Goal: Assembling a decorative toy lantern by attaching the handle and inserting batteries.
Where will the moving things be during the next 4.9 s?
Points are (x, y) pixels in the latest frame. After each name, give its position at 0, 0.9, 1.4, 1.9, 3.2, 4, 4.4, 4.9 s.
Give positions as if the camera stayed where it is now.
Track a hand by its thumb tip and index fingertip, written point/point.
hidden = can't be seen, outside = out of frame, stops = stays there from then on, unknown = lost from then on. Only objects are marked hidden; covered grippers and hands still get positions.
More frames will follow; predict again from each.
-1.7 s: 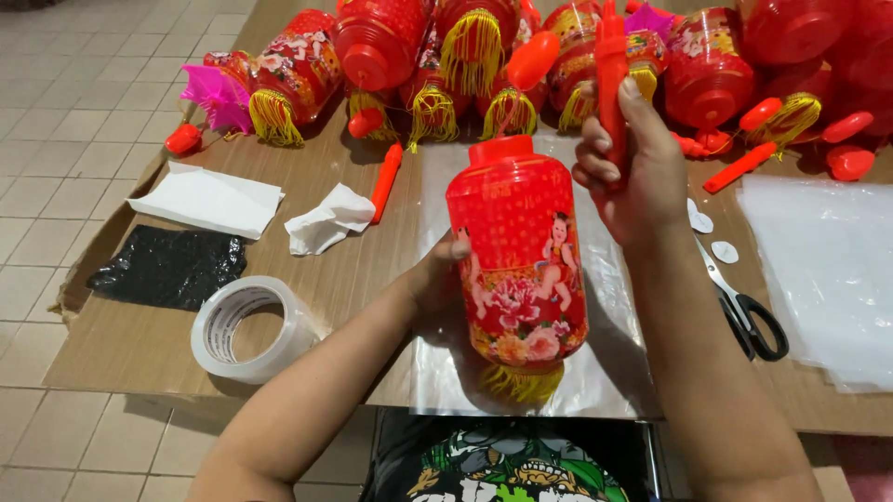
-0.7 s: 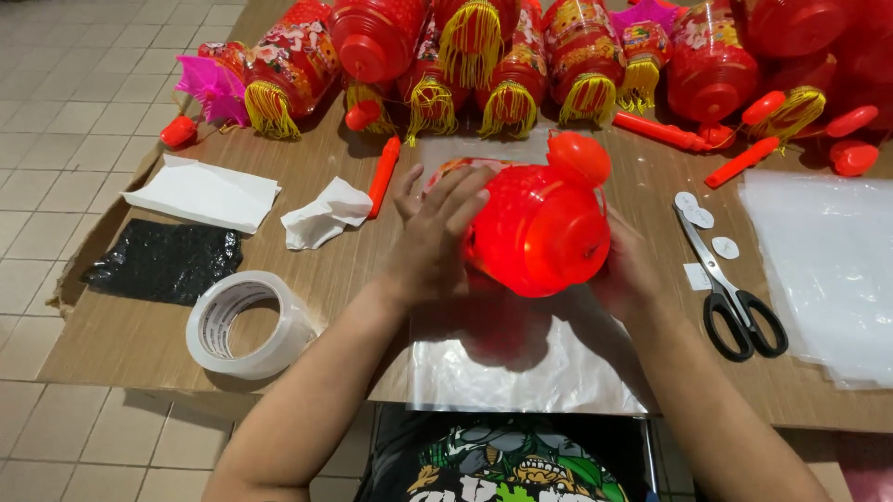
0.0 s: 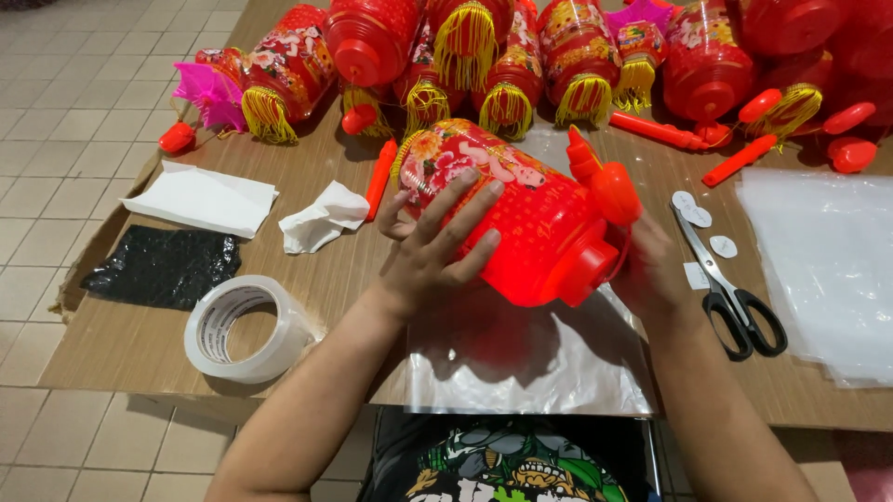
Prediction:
red floral lantern with yellow tassel: (502, 212) (475, 226) (446, 222) (450, 192) (506, 192) (492, 177) (493, 177) (489, 210)
orange-red lantern handle tube: (586, 165) (616, 190) (626, 192) (579, 214) (611, 198) (602, 212) (611, 203) (638, 191)
small orange-red handle cap: (578, 146) (604, 138) (619, 135) (564, 165) (609, 146) (597, 162) (613, 150) (647, 151)
left hand: (495, 242)/(507, 240) (422, 173)/(487, 179) (415, 170)/(481, 176) (407, 173)/(487, 175) (506, 253)/(449, 161) (509, 234)/(432, 152) (489, 234)/(438, 153) (501, 269)/(498, 193)
right hand: (606, 198)/(579, 183) (629, 180)/(591, 185) (639, 175)/(606, 181) (587, 197)/(560, 205) (622, 185)/(594, 198) (610, 186)/(583, 217) (626, 180)/(590, 203) (617, 188)/(617, 199)

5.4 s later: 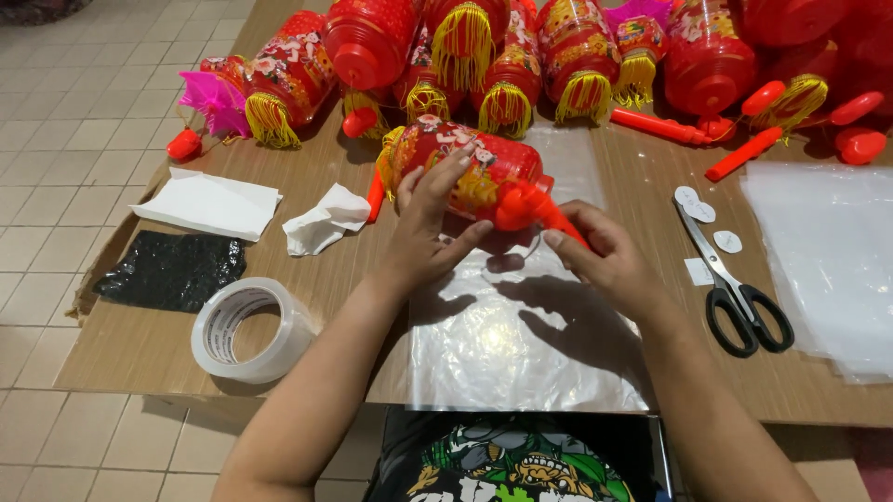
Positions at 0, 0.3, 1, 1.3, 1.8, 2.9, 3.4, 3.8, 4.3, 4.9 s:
red floral lantern with yellow tassel: (467, 170) (452, 181) stops
orange-red lantern handle tube: (561, 226) (528, 256) (528, 253) (532, 251) (538, 248) (539, 252) (538, 248) (564, 240) (588, 211) (552, 225)
small orange-red handle cap: (537, 204) (523, 218) (493, 249) (505, 249) (508, 243) (514, 245) (502, 241) (486, 221) (519, 285) (495, 343)
blue and white AA battery: hidden hidden hidden hidden hidden hidden hidden (518, 238) (544, 197) (512, 238)
left hand: (491, 231)/(469, 161) (518, 274)/(523, 243) (509, 267)/(504, 242) (517, 272)/(509, 238) (515, 262)/(508, 232) (515, 263)/(515, 235) (518, 254)/(510, 232) (499, 235)/(489, 215) (535, 314)/(530, 256) (471, 199)/(543, 233)
right hand: (547, 236)/(539, 226) (529, 264)/(514, 259) (523, 270)/(520, 237) (550, 246)/(540, 268) (550, 255)/(537, 264) (543, 257)/(534, 263) (546, 255)/(532, 244) (564, 256)/(558, 226) (577, 229)/(584, 202) (568, 229)/(557, 207)

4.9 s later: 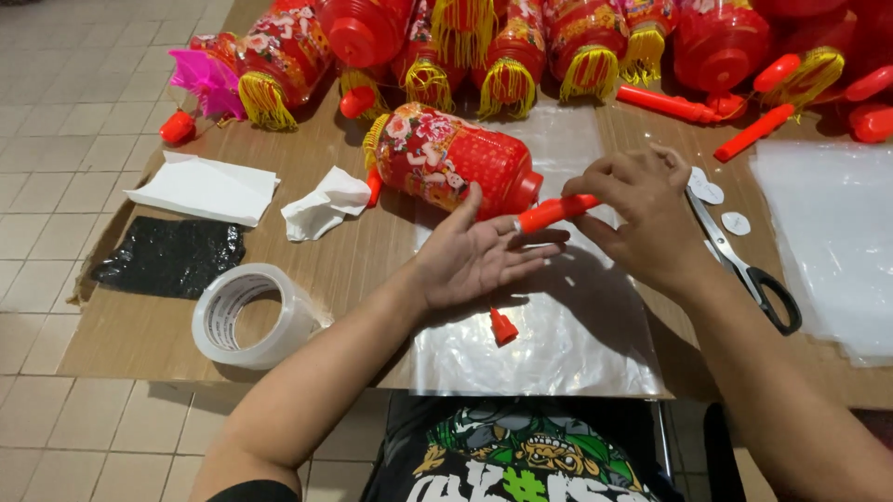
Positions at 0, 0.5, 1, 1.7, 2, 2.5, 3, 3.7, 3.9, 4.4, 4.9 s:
orange-red lantern handle tube: (558, 211) (573, 206) (576, 219) (575, 215) (573, 210) (567, 220) (579, 199) (571, 212) (567, 207) stops
blue and white AA battery: hidden hidden hidden hidden (526, 248) (516, 255) (526, 236) (533, 238) (531, 245) (569, 231) (697, 124)
blue and white AA battery: (518, 224) (518, 235) (521, 245) (513, 240) (513, 239) (509, 242) (515, 234) (514, 225) (513, 231) (529, 227) (532, 225)
left hand: (476, 184)/(549, 220) (492, 192)/(548, 224) (525, 232)/(548, 248) (511, 217)/(549, 233) (519, 230)/(546, 237) (512, 219)/(543, 232) (518, 231)/(536, 225) (524, 229)/(539, 221) (522, 236)/(534, 227) (521, 231)/(532, 242) (525, 232)/(527, 244)
right hand: (575, 215)/(564, 192) (585, 205)/(580, 192) (586, 226)/(582, 207) (583, 225)/(575, 206) (588, 214)/(570, 205) (576, 216)/(565, 216) (595, 197)/(583, 198) (559, 214)/(574, 190) (554, 259)/(553, 223) (572, 244)/(557, 227) (678, 135)/(696, 134)

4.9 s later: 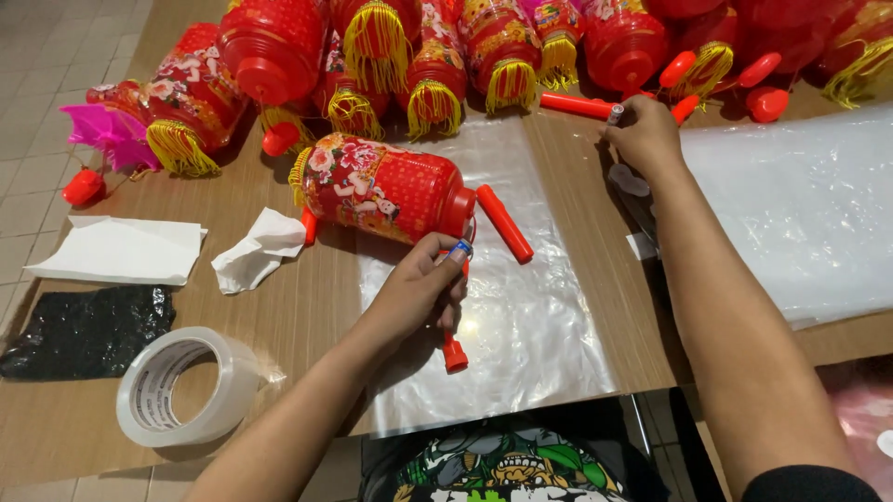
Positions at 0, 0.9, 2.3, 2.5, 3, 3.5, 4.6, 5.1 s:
orange-red lantern handle tube: (504, 223) (504, 223) (504, 223) (504, 223) (514, 212) (494, 234) (498, 253) (510, 273)
small orange-red handle cap: (453, 354) (453, 354) (453, 354) (453, 354) (460, 260) (447, 246) (445, 252) (458, 260)
blue and white AA battery: (459, 251) hidden (627, 130) stops
left hand: (462, 250)/(466, 262) (496, 305)/(486, 285) (454, 302)/(467, 299) (437, 352)/(461, 347) (457, 282)/(463, 255) (453, 260)/(452, 238) (449, 263)/(447, 239) (456, 274)/(460, 245)
right hand: (600, 129)/(615, 126) (494, 312)/(473, 289) (622, 141)/(645, 97) (528, 205)/(527, 179) (510, 229)/(496, 192) (497, 246)/(481, 224) (505, 270)/(495, 249) (515, 253)/(508, 292)

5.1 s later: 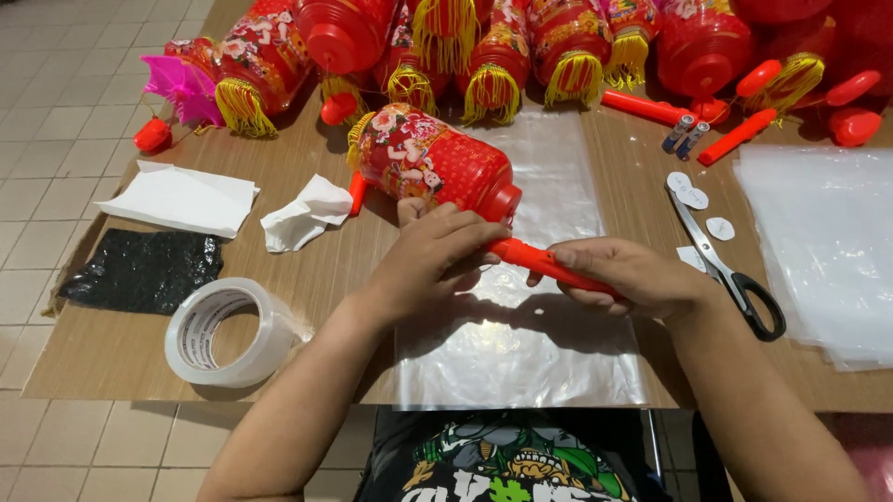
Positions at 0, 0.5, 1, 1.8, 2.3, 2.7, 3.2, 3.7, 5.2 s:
orange-red lantern handle tube: (554, 268) (533, 242) (529, 243) (532, 262) (534, 264) (519, 254) (518, 251) (542, 228) (551, 235)
small orange-red handle cap: (502, 248) (490, 228) (486, 235) (492, 238) (497, 244) (486, 240) (486, 243) (498, 202) hidden
crumpled white tissue: (306, 215) (306, 215) (306, 215) (306, 215) (306, 215) (306, 215) (306, 215) (277, 230) (537, 193)
left hand: (499, 262)/(506, 233) (493, 240)/(499, 213) (490, 242)/(495, 221) (490, 245)/(497, 223) (500, 254)/(503, 234) (499, 248)/(493, 236) (500, 253)/(492, 242) (380, 166)/(365, 150) (525, 213)/(529, 193)
right hand: (560, 249)/(547, 288) (548, 225)/(545, 256) (554, 212)/(560, 258) (530, 230)/(537, 277) (526, 234)/(540, 292) (539, 228)/(547, 283) (543, 236)/(550, 268) (555, 251)/(552, 226) (538, 243)/(522, 212)

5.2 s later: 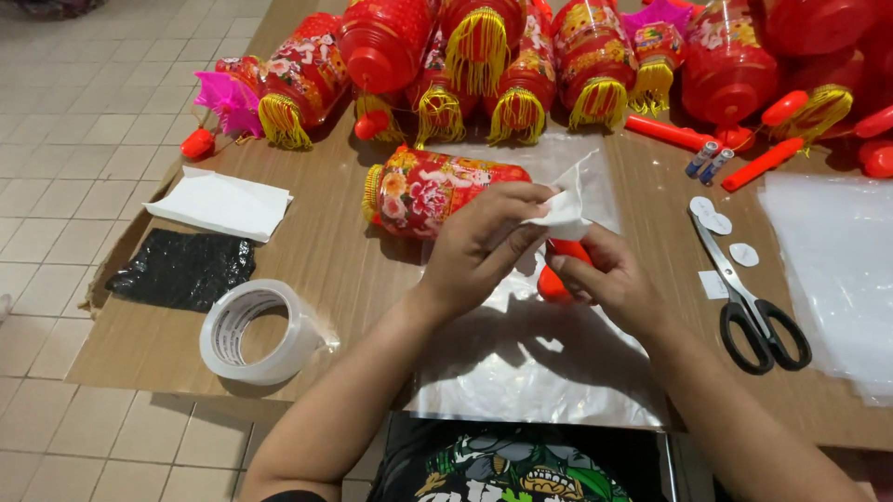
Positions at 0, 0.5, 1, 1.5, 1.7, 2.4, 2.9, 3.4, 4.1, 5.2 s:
orange-red lantern handle tube: (569, 254) (561, 236) (571, 248) (578, 263) (574, 258) (549, 254) (553, 252) (531, 245) (511, 235) (527, 217)
crumpled white tissue: (558, 212) (514, 208) (533, 267) (573, 233) (563, 234) (506, 273) (497, 249) (487, 223) (517, 243) (532, 256)
left hand: (546, 231)/(550, 212) (516, 210)/(509, 213) (546, 248)/(537, 244) (566, 281)/(568, 243) (545, 254)/(546, 233) (529, 233)/(501, 246) (532, 228)/(502, 239) (463, 188)/(470, 228) (475, 220)/(515, 209) (542, 250)/(532, 228)
right hand: (557, 260)/(541, 230) (549, 264)/(553, 255) (552, 271)/(545, 252) (558, 278)/(560, 217) (559, 272)/(567, 221) (552, 274)/(557, 240) (565, 250)/(557, 264) (547, 282)/(553, 254) (515, 296)/(513, 278) (541, 288)/(534, 243)

